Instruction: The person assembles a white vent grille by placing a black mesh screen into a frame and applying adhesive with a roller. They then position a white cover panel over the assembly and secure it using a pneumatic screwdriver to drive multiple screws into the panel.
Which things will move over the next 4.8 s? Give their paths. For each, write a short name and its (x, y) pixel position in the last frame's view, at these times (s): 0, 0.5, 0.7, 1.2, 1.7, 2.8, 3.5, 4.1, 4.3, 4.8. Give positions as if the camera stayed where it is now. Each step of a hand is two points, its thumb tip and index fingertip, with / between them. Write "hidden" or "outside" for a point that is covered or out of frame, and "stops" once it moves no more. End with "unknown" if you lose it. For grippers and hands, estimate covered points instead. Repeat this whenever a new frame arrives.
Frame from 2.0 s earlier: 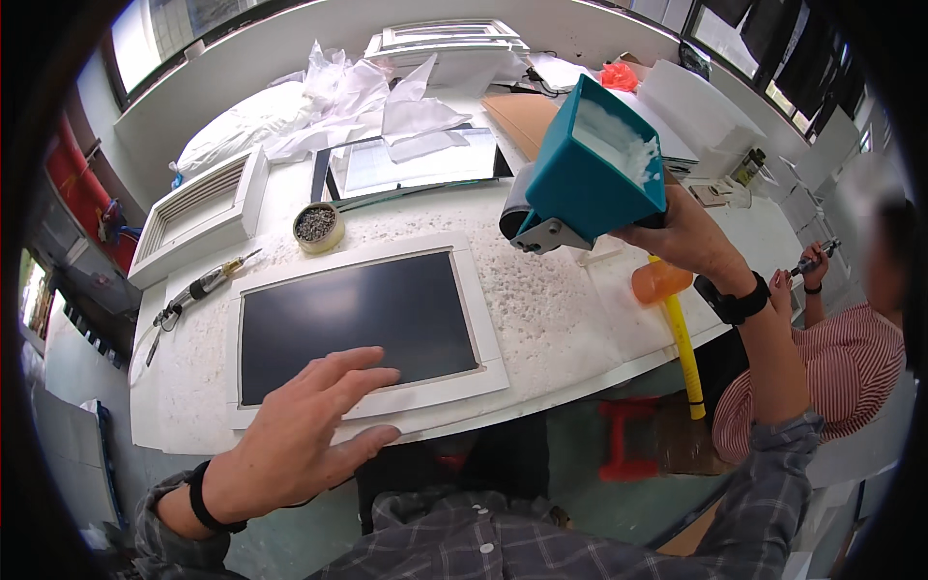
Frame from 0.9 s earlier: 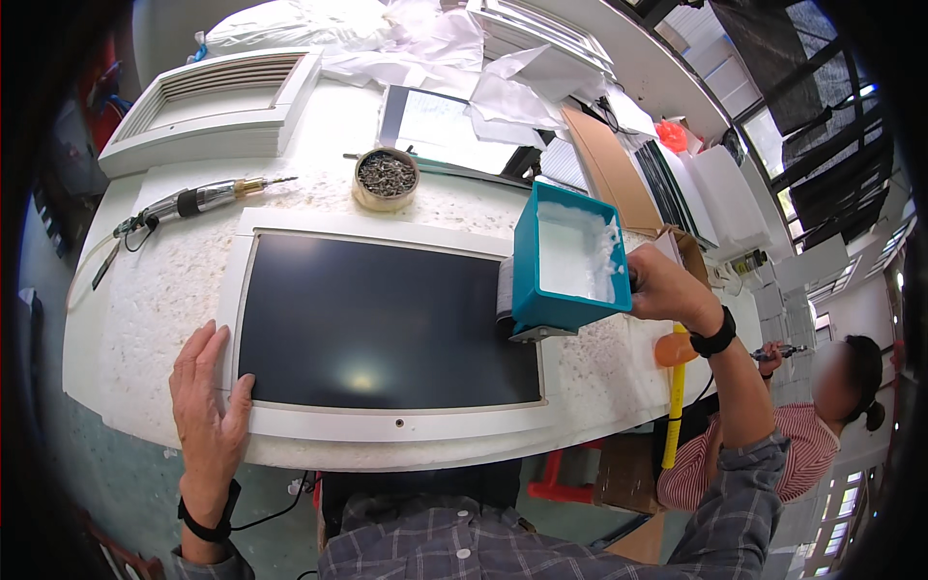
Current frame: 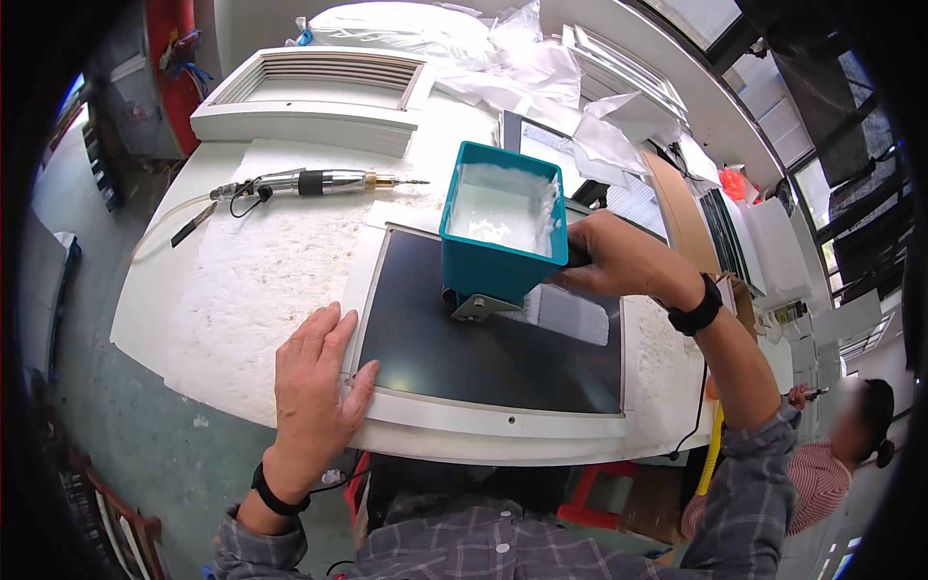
teal glue roller with hopper: (502, 235) (481, 193) (621, 267) (661, 355) (537, 335) (459, 251) (705, 306) (759, 302) (757, 303) (744, 306)
left hand: (361, 371)/(349, 317) (360, 367)/(346, 313) (351, 365)/(339, 312) (347, 358)/(340, 308) (312, 361)/(321, 291) (346, 390)/(353, 371) (326, 382)/(337, 369) (321, 379)/(329, 368) stops
right hand: (547, 282)/(556, 270) (525, 253)/(534, 235) (645, 318)/(648, 291) (679, 385)/(683, 369) (592, 372)/(594, 353) (521, 307)/(535, 289) (702, 351)/(707, 342) (743, 334)/(747, 329) (740, 334)/(745, 326) (727, 337)/(731, 340)

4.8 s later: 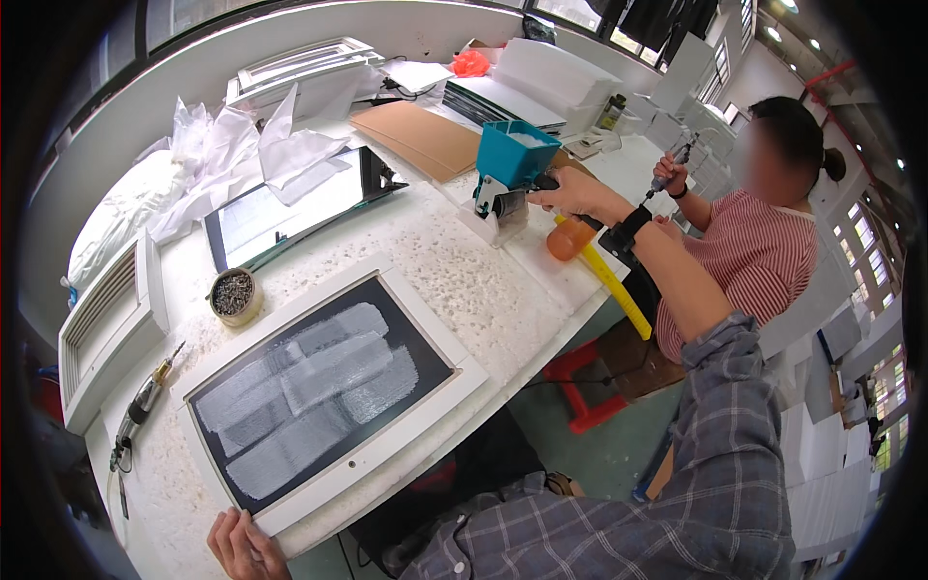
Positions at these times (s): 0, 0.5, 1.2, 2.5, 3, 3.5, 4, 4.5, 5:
white cover panel with brown back: (419, 138) (419, 138) (419, 138) (456, 33) (451, 125) (446, 278) (446, 418) (525, 452) (471, 483)
left hand: (244, 529)/(242, 518) (230, 543)/(221, 521) (367, 398)/(382, 390) (363, 398)/(379, 398) (228, 425)/(234, 382) (377, 459)/(377, 418) (382, 465)/(389, 429) (384, 464)/(399, 433) (320, 514)/(345, 492)
right hand: (529, 201)/(542, 196) (526, 211)/(551, 203) (512, 135)/(520, 130) (521, 52)/(527, 56) (491, 34)/(537, 38) outside (582, 516)/(587, 437) (606, 440)/(576, 448) (612, 417)/(573, 421)

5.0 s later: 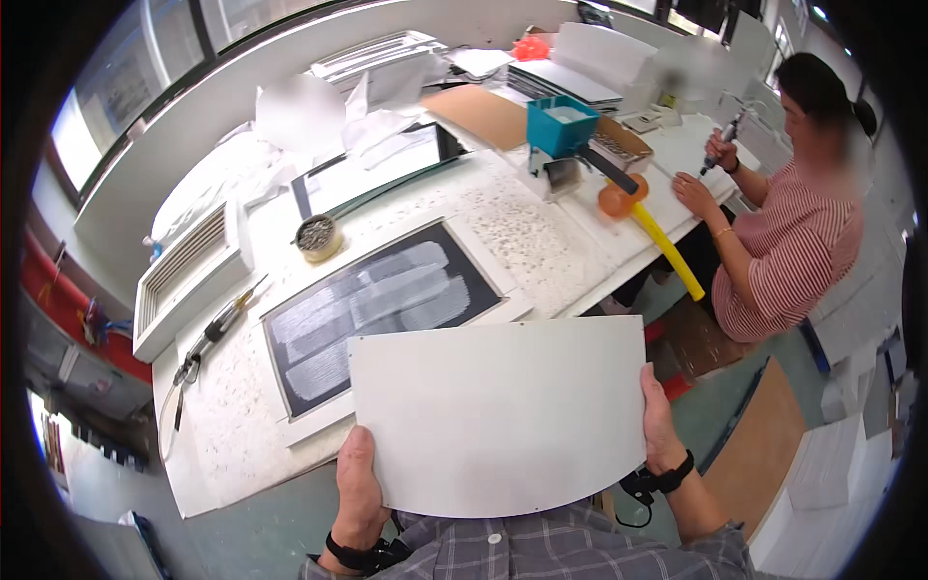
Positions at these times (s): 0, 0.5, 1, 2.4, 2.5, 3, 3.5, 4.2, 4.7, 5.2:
white cover panel with brown back: (497, 413) (369, 329) (333, 324) (351, 335) (358, 331) (371, 329) (380, 324) (401, 327) (385, 338) (363, 333)
left hand: (352, 428)/(381, 414) (273, 414)/(292, 396) (271, 438)/(266, 421) (300, 467)/(289, 436) (299, 467)/(289, 435) (289, 472)/(286, 431) (412, 273)/(401, 231) (423, 274)/(410, 232) (421, 281)/(402, 241) (309, 359)/(278, 315)
right hand: (645, 361)/(608, 365) (553, 244)/(550, 206) (464, 230)/(463, 203) (456, 251)/(461, 223) (453, 262)/(455, 230) (450, 285)/(453, 248) (440, 290)/(442, 254) (459, 308)/(449, 254) (482, 320)/(453, 256) (486, 317)/(450, 250)

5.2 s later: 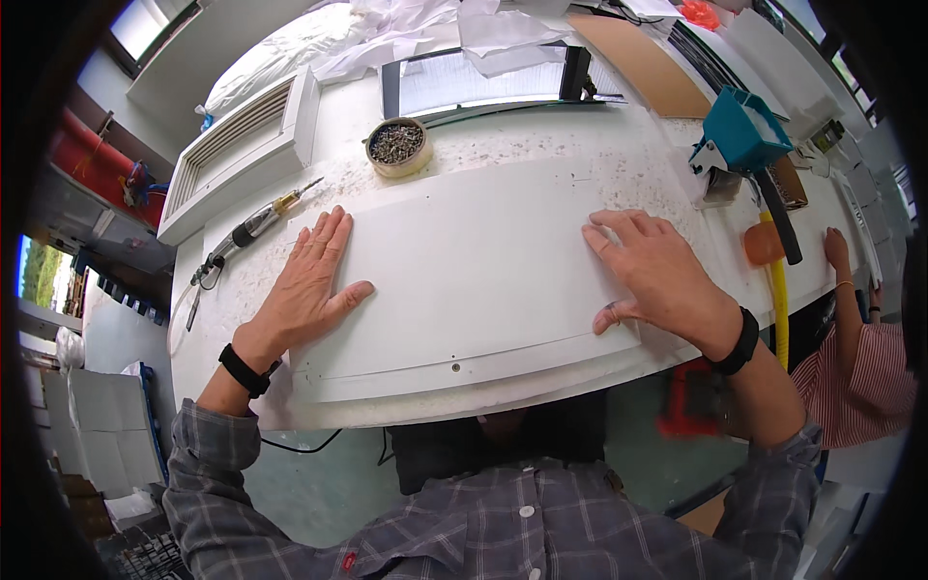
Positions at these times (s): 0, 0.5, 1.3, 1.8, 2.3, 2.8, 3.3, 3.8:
silver pneumatic screwdriver: (246, 232) (246, 232) (246, 232) (246, 232) (243, 240) (200, 149) (711, 104) (733, 133)
left hand: (366, 285)/(343, 217) (373, 287)/(353, 219) (340, 415)/(338, 356) (348, 415)/(338, 353) (354, 421)/(343, 358) (355, 414)/(334, 350) (505, 502)/(526, 474) (288, 248)/(277, 221)
right hand: (597, 327)/(591, 227) (479, 354)/(445, 250) (401, 336)/(355, 225) (311, 244)/(316, 206) (269, 238)/(255, 223) (225, 167)/(219, 121) (700, 50)/(672, 34) (725, 98)/(716, 88)

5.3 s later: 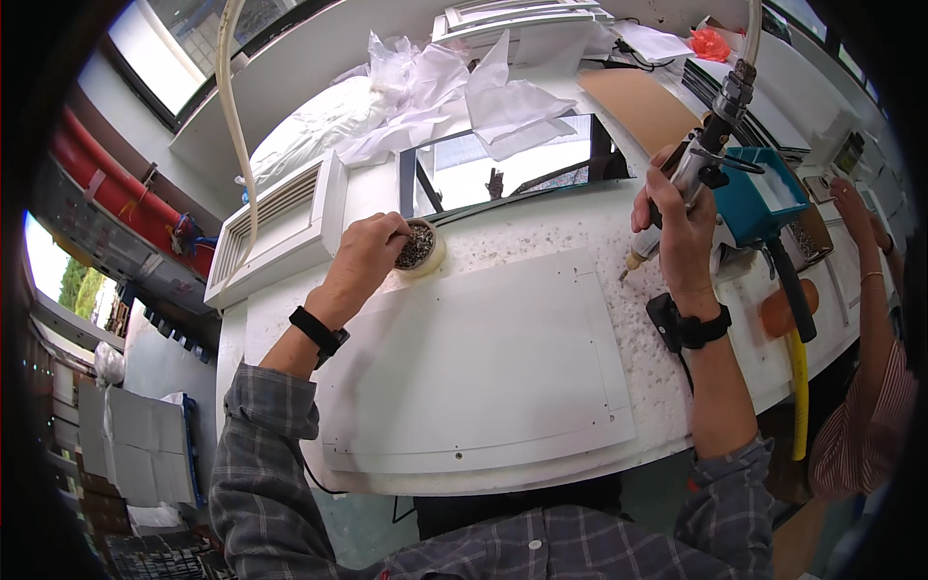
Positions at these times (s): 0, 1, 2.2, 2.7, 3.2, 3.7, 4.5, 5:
silver pneumatic screwdriver: (674, 196) (682, 189) (668, 348) (664, 367) (658, 389) (657, 396) (637, 384) (665, 301)
bunch of small screws: (405, 239) (431, 325) stops
small metal screw: hidden hidden (529, 426) (536, 420) (593, 415) (595, 414) (592, 423) (592, 423)
left hand: (402, 237)/(402, 232) (421, 322)/(427, 311) (521, 425)/(518, 404) (529, 420)/(525, 399) (571, 426)/(584, 401) (567, 426)/(584, 403) (436, 385)/(439, 363) (414, 348)/(410, 343)
right hand: (651, 169)/(651, 165) (661, 158)/(657, 161) (697, 258)/(654, 237) unknown

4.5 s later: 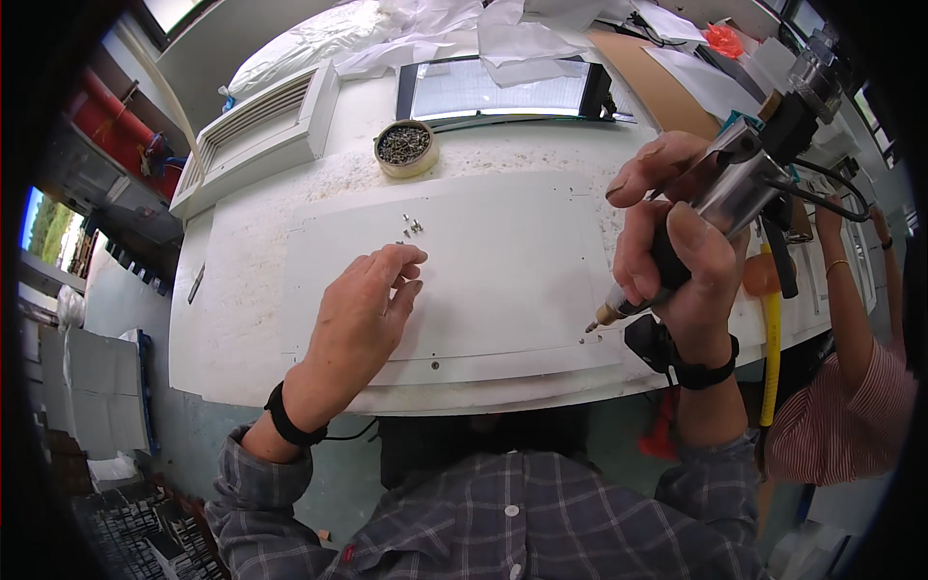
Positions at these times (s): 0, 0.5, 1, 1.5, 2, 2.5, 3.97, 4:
silver pneumatic screwdriver: (682, 239) (689, 186) (701, 183) (686, 181) (675, 136) (616, 80) (638, 96) (635, 95)
small metal screw: hidden hidden (533, 283) (542, 288) (555, 244) (566, 176) (540, 169) (540, 169)
left hand: (415, 288)/(422, 262) (391, 251)/(389, 245) (508, 301)/(500, 295) (521, 304)/(513, 293) (533, 263)/(528, 244) (535, 196)/(543, 176) (405, 204)/(415, 192) (403, 208)/(412, 196)
right hand: (675, 206)/(633, 155) (714, 127)/(663, 80) (745, 122)/(693, 75) (726, 125)/(674, 74) (705, 81)/(658, 42) (585, 49)/(579, 41) (622, 48)/(595, 37) (625, 51)/(595, 39)

